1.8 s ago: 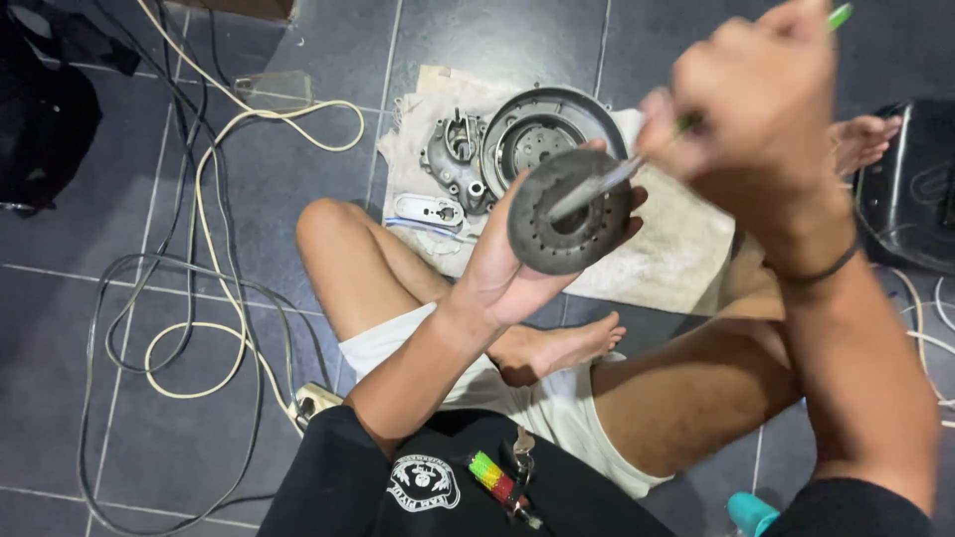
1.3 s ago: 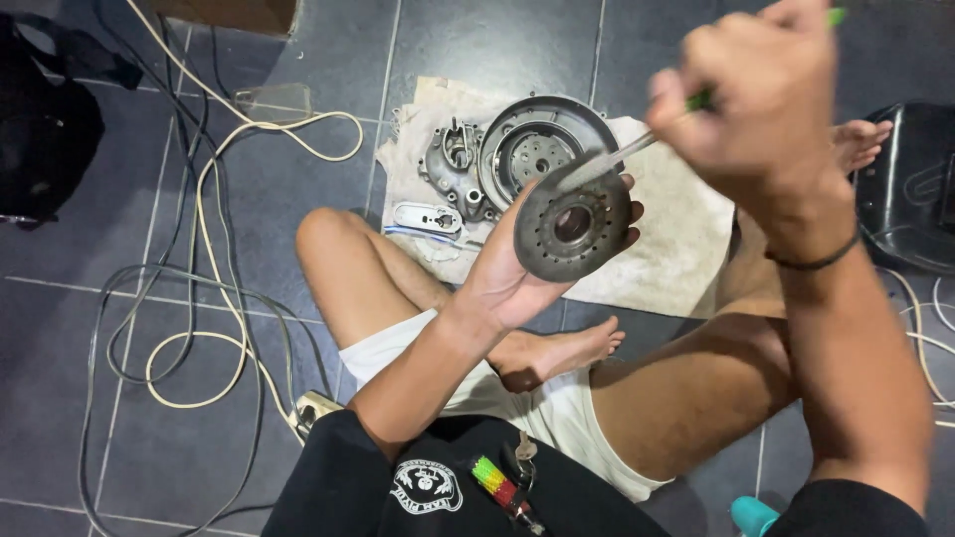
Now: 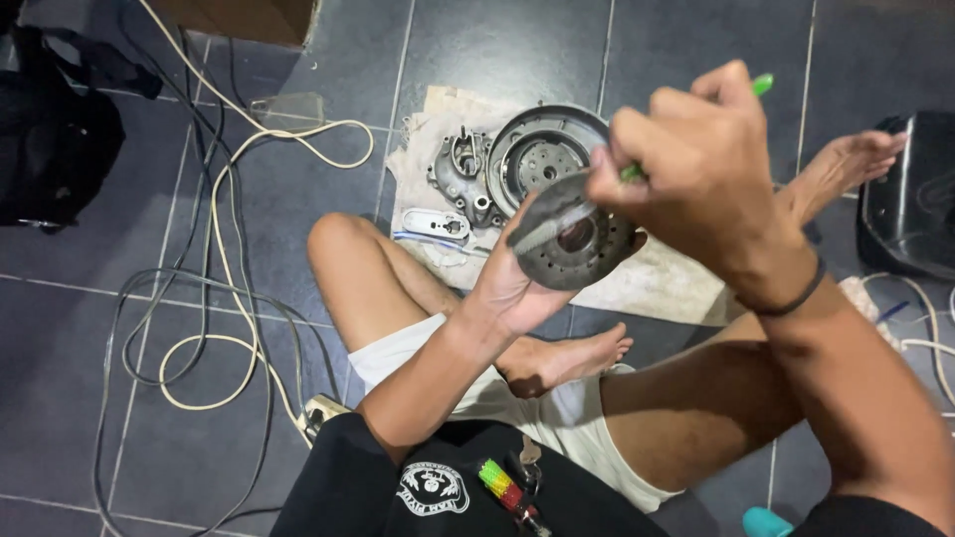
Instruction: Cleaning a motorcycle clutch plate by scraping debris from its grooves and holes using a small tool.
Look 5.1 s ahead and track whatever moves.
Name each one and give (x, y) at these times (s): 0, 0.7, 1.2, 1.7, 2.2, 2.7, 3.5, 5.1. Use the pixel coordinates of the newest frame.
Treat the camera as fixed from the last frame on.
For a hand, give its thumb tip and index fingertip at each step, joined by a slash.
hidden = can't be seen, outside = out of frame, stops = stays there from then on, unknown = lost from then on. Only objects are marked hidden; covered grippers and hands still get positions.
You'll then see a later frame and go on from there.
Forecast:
round perforated metal clutch plate: (576, 233) (569, 234) (572, 237) (574, 241) (576, 237) (570, 240) (567, 223) (583, 268)
green-handled toothbrush: (630, 176) (684, 123) (645, 157) (720, 118) (653, 162) (689, 127) (652, 249) (646, 301)
left hand: (547, 188)/(596, 183) (548, 185)/(614, 180) (548, 193)/(604, 180) (547, 192)/(620, 189) (551, 191)/(603, 180) (544, 187)/(612, 188) (529, 184)/(599, 171) (553, 221)/(617, 214)
right hand: (608, 134)/(633, 170) (666, 91)/(695, 124) (621, 113)/(650, 139) (709, 87)/(737, 124) (634, 124)/(667, 153) (669, 94)/(701, 121) (657, 250)/(677, 226) (633, 316)/(640, 305)

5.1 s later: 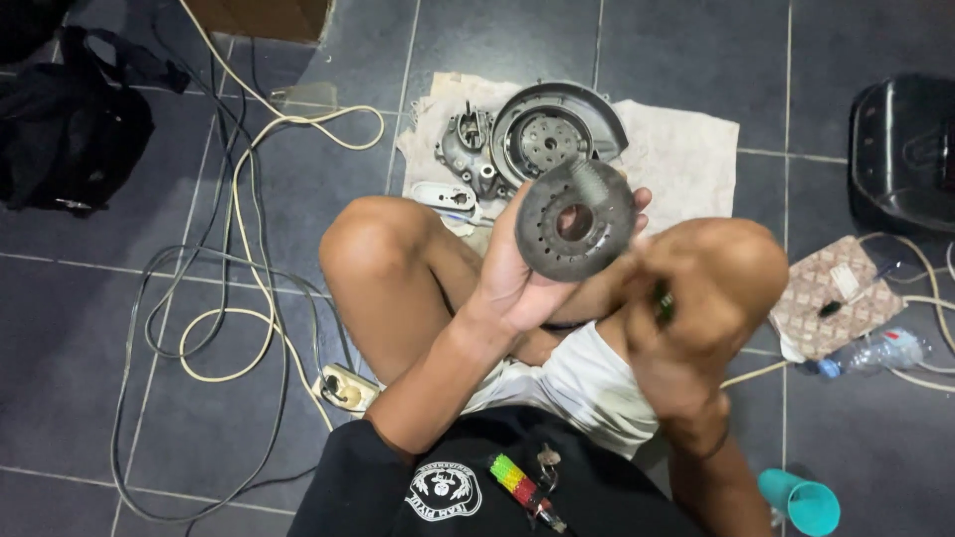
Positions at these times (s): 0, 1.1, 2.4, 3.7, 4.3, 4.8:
round perforated metal clutch plate: (575, 221) (569, 211) (557, 179) (546, 178) (536, 182) (535, 186)
green-handled toothbrush: (639, 254) (579, 266) (584, 284) (587, 278) (623, 260) (608, 272)
left hand: (544, 175)/(606, 164) (541, 175)/(577, 170) (542, 132)/(556, 155) (524, 134)/(553, 153) (511, 136)/(552, 144) (511, 142)/(542, 155)
right hand: (628, 270)/(633, 256) (610, 294)/(601, 260) (618, 297)/(616, 297) (617, 285)/(620, 296) (627, 279)/(627, 283) (626, 282)/(625, 291)

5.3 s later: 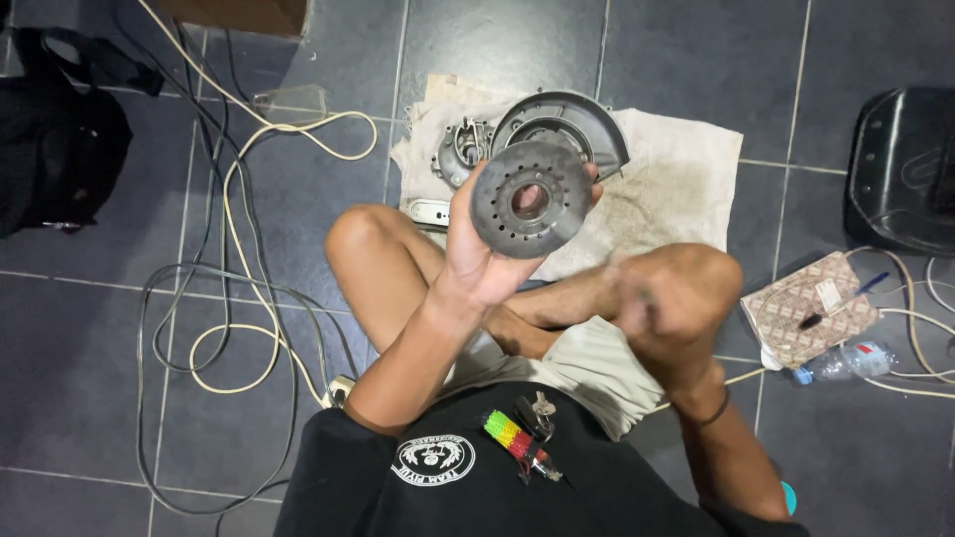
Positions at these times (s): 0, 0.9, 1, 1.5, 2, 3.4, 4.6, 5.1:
round perforated metal clutch plate: (530, 200) (547, 207) (544, 210) (539, 205) (530, 201) (498, 195) (533, 224) (533, 219)
green-handled toothbrush: (612, 274) (557, 260) (600, 228) (583, 244) (549, 260) (598, 243) (595, 227) (561, 266)
left hand: (511, 146)/(537, 165) (525, 157)/(553, 172) (526, 159)/(548, 173) (524, 152)/(546, 168) (508, 150)/(537, 161) (462, 154)/(515, 150) (511, 175)/(529, 189) (510, 171)/(531, 175)
right hand: (627, 274)/(629, 289) (589, 256)/(585, 272) (597, 245)/(597, 256) (580, 251)/(578, 254) (564, 262)/(562, 261) (595, 255)/(605, 253) (590, 237)/(601, 238) (575, 259)/(582, 277)

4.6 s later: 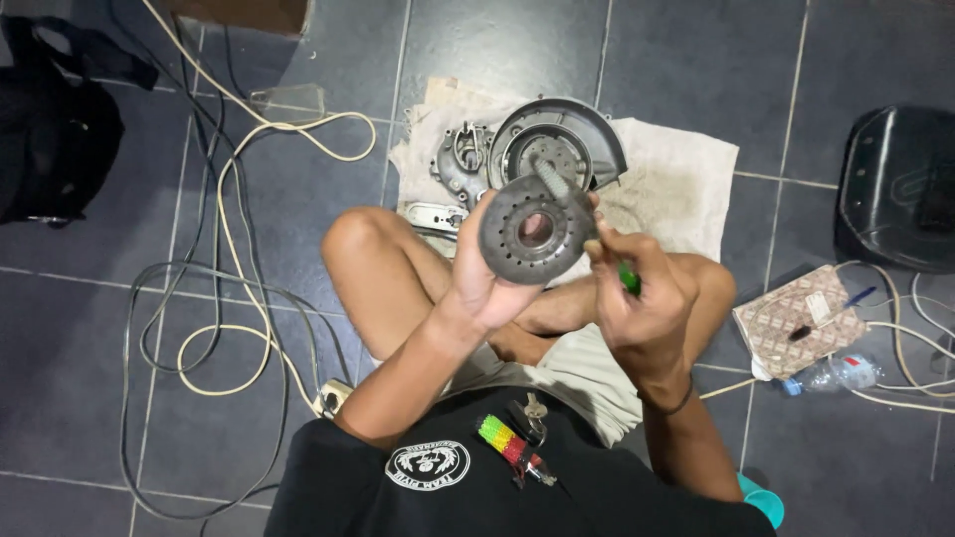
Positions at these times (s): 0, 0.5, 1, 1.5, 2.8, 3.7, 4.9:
round perforated metal clutch plate: (536, 230) (535, 225) (535, 227) (537, 221) (520, 217) (509, 206) (504, 200)
green-handled toothbrush: (595, 234) (561, 272) (576, 260) (601, 226) (590, 232) (559, 291) (568, 284)
left hand: (514, 180)/(533, 195) (513, 176)/(534, 181) (519, 179)/(532, 190) (522, 174)/(535, 187) (501, 178)/(536, 180) (481, 164)/(526, 167) (479, 159)/(500, 174)
right hand: (591, 244)/(602, 245) (575, 266)/(582, 283) (588, 261)/(580, 265) (602, 250)/(595, 258) (580, 254)/(581, 260) (574, 297)/(578, 301) (584, 281)/(585, 294)

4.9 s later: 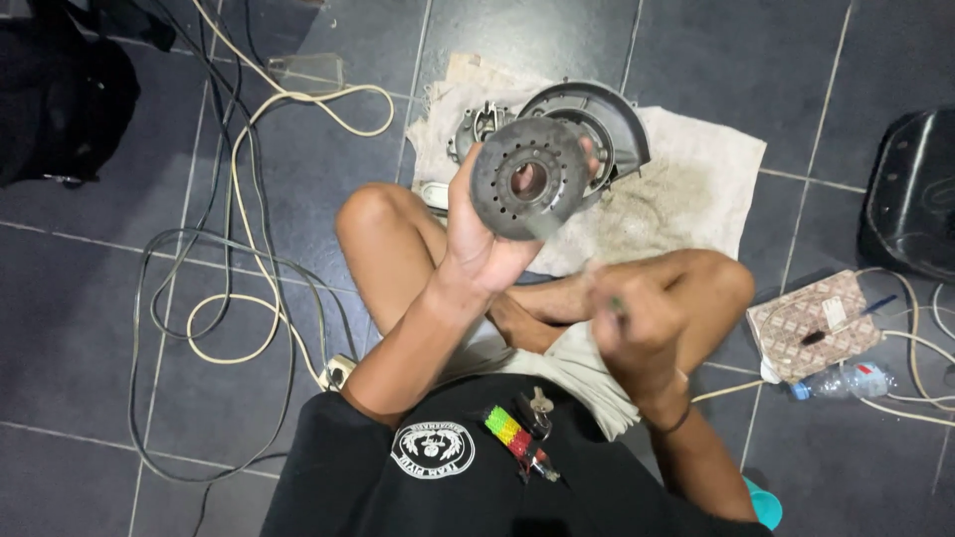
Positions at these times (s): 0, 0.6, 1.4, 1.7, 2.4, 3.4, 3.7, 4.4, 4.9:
round perforated metal clutch plate: (528, 179) (526, 177) (534, 180) (532, 185) (538, 185) (556, 192) (557, 195) (558, 210) (560, 204)
green-handled toothbrush: (586, 272) (576, 276) (595, 273) (618, 258) (580, 278) (550, 253) (568, 250) (587, 238) (596, 230)
left hand: (505, 134)/(526, 151) (493, 136)/(542, 144) (507, 135)/(560, 144) (508, 134)/(555, 139) (516, 137)/(559, 146) (534, 140)/(564, 159) (536, 139)/(567, 160) (544, 142)/(570, 163) (536, 147)/(570, 161)
right hand: (603, 269)/(603, 283) (587, 276)/(594, 284) (601, 278)/(607, 283) (629, 274)/(629, 296) (592, 274)/(596, 291) (583, 260)/(577, 269) (580, 252)/(579, 247) (594, 248)/(594, 239) (589, 230)/(598, 234)

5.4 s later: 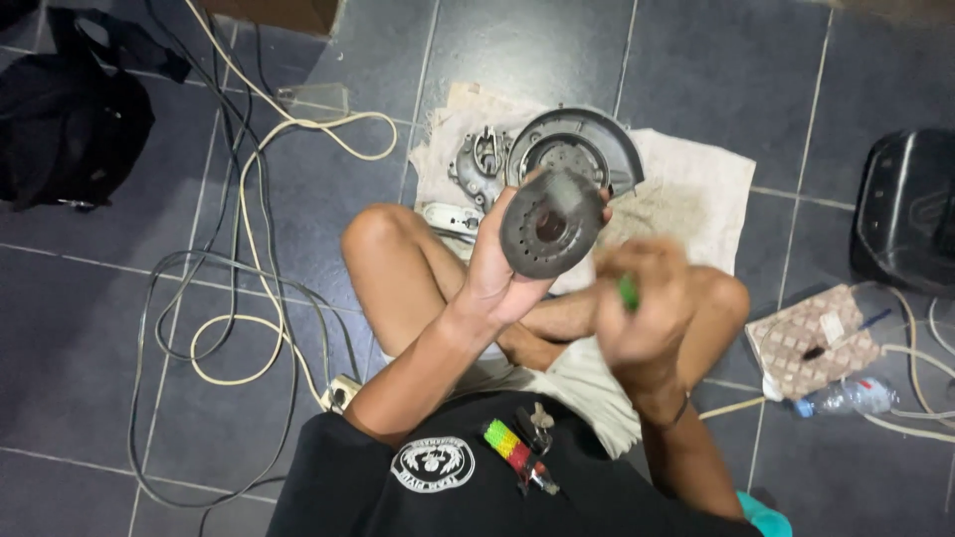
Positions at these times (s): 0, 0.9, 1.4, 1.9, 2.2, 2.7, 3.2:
green-handled toothbrush: (601, 245) (588, 268) (578, 272) (569, 274) (595, 257) (581, 262) (561, 273)
left hand: (534, 174)/(552, 182) (552, 168)/(572, 177) (542, 160)/(559, 177) (547, 163)/(557, 188) (546, 167)/(557, 186) (537, 166)/(552, 185) (510, 173)/(584, 174)
right hand: (587, 256)/(595, 258) (591, 263)/(592, 274) (590, 263)/(593, 273) (588, 276)/(585, 273) (609, 263)/(606, 267) (585, 262)/(589, 270) (581, 283)/(580, 264)

